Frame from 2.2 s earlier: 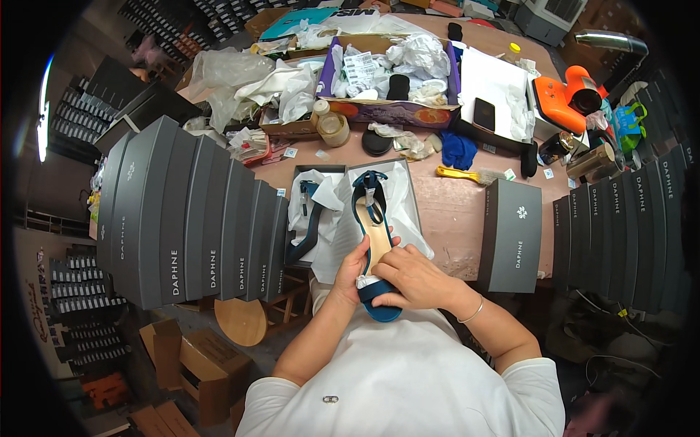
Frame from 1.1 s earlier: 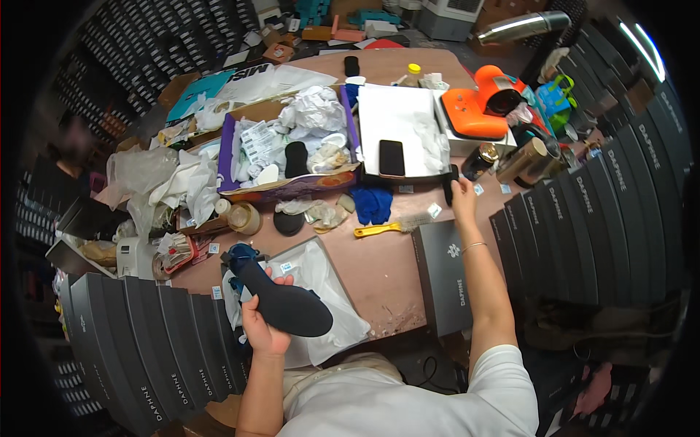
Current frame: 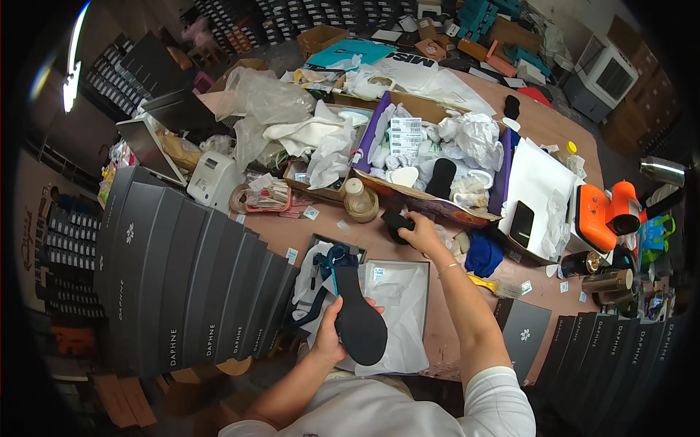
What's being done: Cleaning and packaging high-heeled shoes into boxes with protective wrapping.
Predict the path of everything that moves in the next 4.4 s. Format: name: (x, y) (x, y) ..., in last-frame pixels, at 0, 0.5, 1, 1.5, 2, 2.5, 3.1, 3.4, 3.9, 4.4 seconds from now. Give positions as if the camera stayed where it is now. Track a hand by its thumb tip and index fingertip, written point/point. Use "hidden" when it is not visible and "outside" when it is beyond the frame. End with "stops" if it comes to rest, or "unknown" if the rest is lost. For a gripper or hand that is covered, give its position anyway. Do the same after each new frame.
blue high-heeled sandal: (352, 306) (344, 299) (327, 303) (346, 325) (361, 334) (377, 324) (390, 320) stops
blue high-heeled sandal: (312, 304) (312, 304) (312, 304) (312, 304) (312, 304) (312, 304) (322, 288) (307, 303) (350, 336) (362, 356)
black polishing sponge: (398, 225) (436, 253) (374, 331) (348, 391) (347, 404) (410, 375) (410, 232) (408, 233) (356, 351) (367, 375)
left hand: (338, 295)/(362, 284) (317, 282)/(352, 274) (302, 286)/(332, 277) (324, 307)/(358, 312) (348, 318)/(379, 331) (373, 325)/(385, 319) (324, 305)/(321, 292) (309, 289)/(322, 282) (345, 308)/(368, 312) (344, 331)/(377, 322)
right hand: (404, 232)/(408, 219) (442, 254)/(450, 228) (388, 339)/(381, 316) (352, 379)/(351, 374) (355, 390)/(355, 389) (413, 377)/(416, 372) (422, 241)/(424, 224) (414, 231)/(415, 214) (363, 364)/(357, 357) (374, 368)/(373, 362)

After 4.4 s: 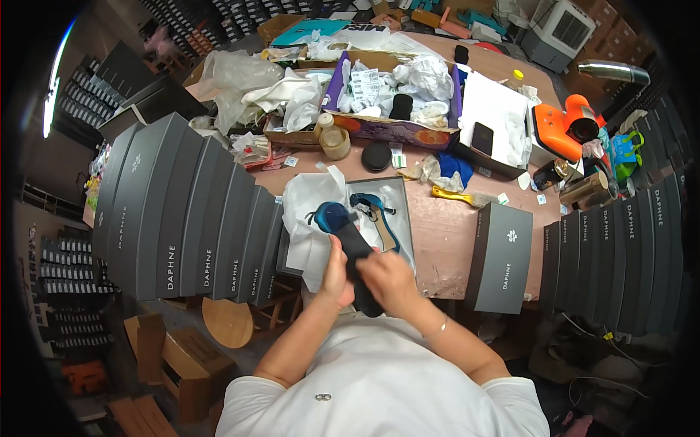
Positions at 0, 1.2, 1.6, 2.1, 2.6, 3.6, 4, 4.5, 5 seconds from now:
blue high-heeled sandal: (380, 222) (380, 222) (380, 222) (376, 234) (391, 219) (396, 229) (403, 256) (415, 271) (520, 253)
blue high-heeled sandal: (353, 253) (329, 246) (325, 242) (319, 260) (356, 260) (325, 253) (352, 263) (380, 276) (392, 244)
black polishing sponge: (361, 267) (432, 221) (447, 213) stops
left hand: (333, 236)/(363, 230) (309, 228)/(339, 221) (315, 229)/(331, 224) (312, 248)/(317, 240) (356, 245)/(365, 242) (335, 245)/(341, 243) (343, 240)/(369, 242) (364, 244)/(395, 253) (385, 273)/(389, 264)
right hand: (367, 268)/(364, 259) (431, 226)/(431, 211) (388, 249)/(385, 236) (380, 226)/(385, 202) (406, 233)/(396, 229) (399, 217)/(383, 213) (407, 241)/(381, 243) (421, 264)/(397, 261) (517, 250)/(528, 248)

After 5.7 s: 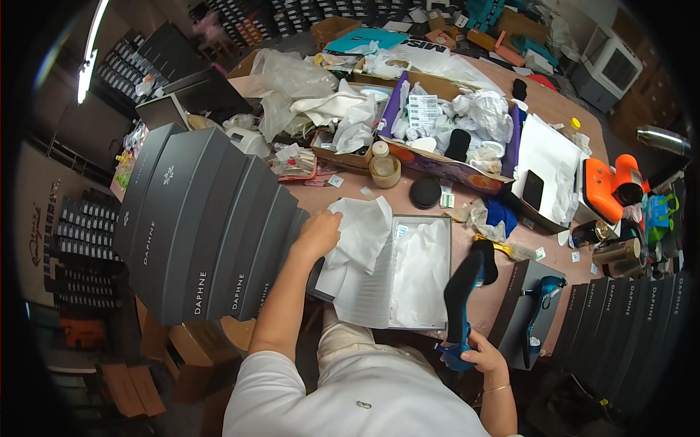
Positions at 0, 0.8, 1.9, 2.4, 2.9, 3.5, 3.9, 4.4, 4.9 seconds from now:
blue high-heeled sandal: (537, 317) (537, 317) (537, 317) (537, 317) (536, 307) (446, 347) (475, 334) (505, 337) (446, 334)
blue high-heeled sandal: (459, 308) (413, 302) (451, 303) (471, 296) hidden hidden hidden hidden hidden
white dust bag: (359, 233) (379, 240) (455, 299) (472, 292) (473, 276) stops
white dust bag: (420, 273) (420, 273) (420, 273) (420, 273) (420, 273) (420, 273) (431, 280) (469, 257) (436, 275)
left hand: (336, 231)/(345, 216) (356, 268)/(357, 262) (437, 382)/(464, 376) (412, 244)/(403, 220) (456, 283)/(460, 271) (433, 349)/(444, 338) (416, 241)/(417, 222) (449, 247)/(444, 244) (389, 264)/(395, 249)
right hand: (459, 356)/(447, 332) (435, 326)/(408, 292) (440, 330)/(452, 306) (453, 322)/(462, 303) (520, 325)/(531, 324) (476, 352)/(486, 307) (461, 376)/(460, 342) (505, 399)/(483, 347) (451, 358)/(443, 316)

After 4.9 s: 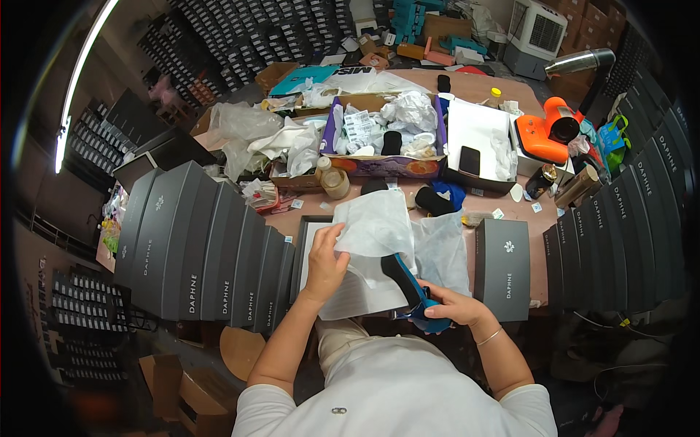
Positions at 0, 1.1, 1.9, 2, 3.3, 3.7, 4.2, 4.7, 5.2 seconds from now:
blue high-heeled sandal: (410, 290) (404, 256) hidden hidden hidden hidden hidden hidden hidden
white dust bag: (442, 251) (442, 251) (442, 251) (442, 251) hidden hidden hidden (458, 269) (452, 249)
white dust bag: (374, 229) (398, 250) (370, 272) (367, 272) (424, 253) (384, 253) (371, 256) hidden hidden
white ribbed foam sheet: (348, 290) (348, 290) (348, 290) (348, 290) (338, 254) (342, 269) (351, 257) (410, 255) (408, 257)
left hand: (345, 244)/(346, 229) (410, 306)/(425, 291) (354, 277)/(357, 280) (338, 277)/(346, 278) (414, 213)/(422, 218) (374, 320)/(382, 319) (372, 311)/(374, 302) (396, 282)/(388, 254) (392, 264)/(391, 247)
right hand: (424, 313)/(409, 282) (395, 277)/(397, 252) (378, 262)/(379, 258) (370, 263)/(371, 258) (435, 276)/(421, 260) (389, 257)/(387, 254) (390, 288)/(389, 271) (459, 311)/(474, 287) (468, 269)/(467, 263)

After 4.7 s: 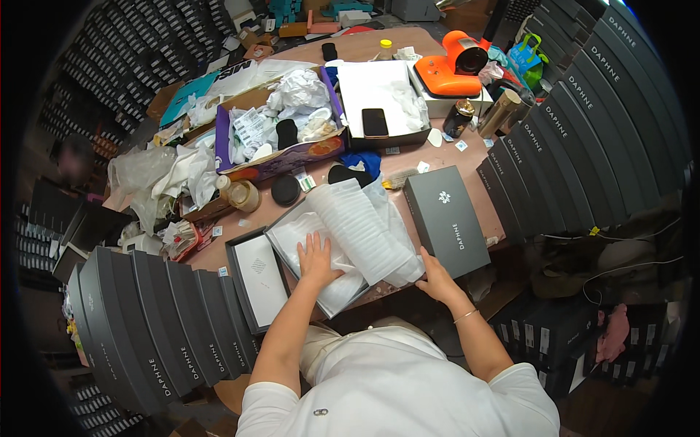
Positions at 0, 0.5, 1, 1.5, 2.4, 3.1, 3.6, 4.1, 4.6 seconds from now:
white dust bag: (398, 240) (384, 224) (347, 231) (288, 315) hidden hidden hidden hidden hidden
gray shoebox base: (323, 257) (323, 257) (323, 257) (323, 257) (323, 257) (308, 270) (425, 231) (475, 213) (475, 213)
gray DAPHNE shoebox lid: (260, 279) (260, 279) (260, 279) (260, 279) (261, 283) (305, 269) (425, 227) (483, 207) (483, 207)
white ribbed foam sheet: (345, 240) (341, 249) (283, 289) (283, 289) (299, 267) hidden hidden hidden hidden
left hand: (342, 271)/(323, 246) (329, 259)/(321, 242) (347, 262)/(363, 252) (278, 318)/(256, 287) (298, 305)/(292, 303) (292, 291)/(292, 287) (396, 287)/(393, 265) (347, 301)/(344, 288) unknown
right hand: (417, 278)/(422, 249) (409, 235)/(406, 229) (319, 297)/(292, 285) (344, 309)/(322, 285) (324, 288)/(313, 260) (325, 266)/(335, 247) (459, 233)/(458, 212) (385, 246)/(397, 220) (379, 198)/(388, 180)

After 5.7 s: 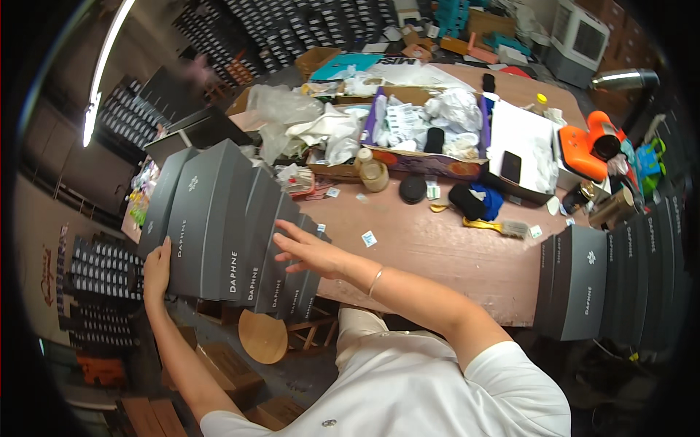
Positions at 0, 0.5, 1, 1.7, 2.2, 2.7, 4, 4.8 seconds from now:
gray shoebox base: (224, 224) (406, 266) (433, 270) stops
gray DAPHNE shoebox lid: (195, 219) (406, 262) (437, 263) (358, 251) stops
white ribbed foam sheet: hidden hidden hidden (425, 263) (385, 262) (375, 257) stops
shoe in white dust bag: hidden hidden hidden hidden (431, 280) (430, 259) (434, 262) (391, 285)
left hand: (166, 239)/(166, 262) (380, 295)/(381, 292) (392, 282)/(393, 276) (447, 353)/(451, 344) (404, 285)/(401, 272) (408, 277)/(412, 270) (433, 305)/(422, 275) (359, 263)/(377, 266)
right hand: (276, 235)/(277, 225) (440, 291)/(440, 281) (465, 281)/(460, 279) (434, 280)/(437, 275) (436, 272)/(437, 248) (417, 300)/(416, 285) (430, 287)/(432, 283) (429, 300)/(427, 279)

